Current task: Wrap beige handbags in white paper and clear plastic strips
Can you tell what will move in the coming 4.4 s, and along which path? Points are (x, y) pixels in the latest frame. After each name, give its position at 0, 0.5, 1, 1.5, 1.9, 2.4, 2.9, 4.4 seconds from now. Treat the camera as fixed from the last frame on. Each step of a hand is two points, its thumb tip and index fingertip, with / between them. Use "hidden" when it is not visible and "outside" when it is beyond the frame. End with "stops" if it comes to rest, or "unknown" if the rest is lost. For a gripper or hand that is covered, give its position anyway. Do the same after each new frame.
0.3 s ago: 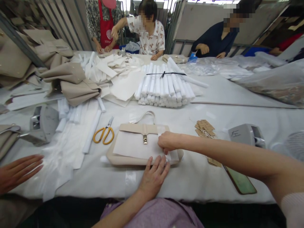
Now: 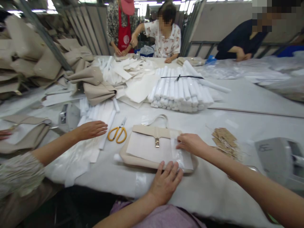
clear plastic strip: (177, 152) (176, 145) (177, 147) stops
clear plastic strip: (141, 182) (141, 182) (141, 182) (141, 182) (146, 124) (144, 117) (144, 141) (139, 147)
left hand: (177, 181)/(182, 171) (167, 179)/(171, 172) (111, 151)/(113, 146) (139, 116)/(138, 119) (148, 116)/(145, 118) (146, 109)/(145, 110) (137, 147)/(142, 148) (133, 165)/(139, 157)
right hand: (178, 147)/(179, 145) (176, 160)/(170, 150) (174, 162)/(170, 149) (168, 158)/(166, 143) (142, 153)/(141, 137) (137, 167)/(139, 142) (138, 165)/(138, 145) (143, 168)/(134, 162)

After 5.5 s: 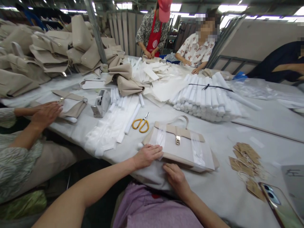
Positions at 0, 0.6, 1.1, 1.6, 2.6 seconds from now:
right hand: (169, 170)/(161, 166) (160, 170)/(156, 169) (164, 166)/(160, 165) (160, 170)/(157, 169) (164, 160)/(157, 158)

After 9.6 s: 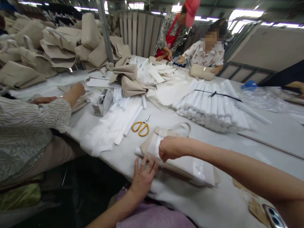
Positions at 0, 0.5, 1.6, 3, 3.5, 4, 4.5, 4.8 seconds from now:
clear plastic strip: (158, 147) (156, 148) (161, 145) hidden hidden (167, 152) stops
folded white paper sheet: hidden hidden hidden (157, 94) (179, 120) (206, 153) (190, 157) (184, 156)
left hand: (154, 171)/(158, 161) (154, 171)/(158, 162) (140, 163)/(145, 154) (155, 92)/(157, 95) (176, 125)/(173, 131) (166, 135)/(162, 141) (166, 144)/(163, 146) (169, 146)/(162, 147)
right hand: (166, 159)/(164, 161) (159, 153)/(159, 152) (152, 167)/(157, 149) unknown

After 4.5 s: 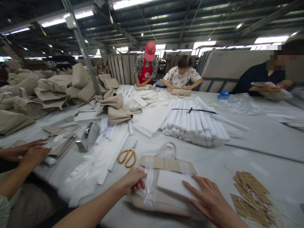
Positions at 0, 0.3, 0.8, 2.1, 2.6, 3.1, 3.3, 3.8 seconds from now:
clear plastic strip: (186, 171) (186, 171) (186, 171) (194, 193) (193, 193) (194, 191) (193, 192) (192, 199)
folded white paper sheet: (178, 184) (171, 184) (162, 180) (165, 184) (164, 185) (163, 185) stops
left hand: (148, 174)/(145, 177) (151, 176)/(144, 179) (151, 176)/(149, 179) (176, 175)/(168, 177) (179, 179)/(174, 179) (185, 177)/(182, 180) (184, 173)/(185, 176) (131, 167)/(131, 170)
right hand: (192, 197)/(184, 183) (187, 194)/(178, 183) (167, 188)/(161, 178) (193, 186)/(195, 188) (188, 179)/(194, 187) (192, 179)/(193, 185) (190, 179)/(191, 181) (234, 203)/(220, 205)

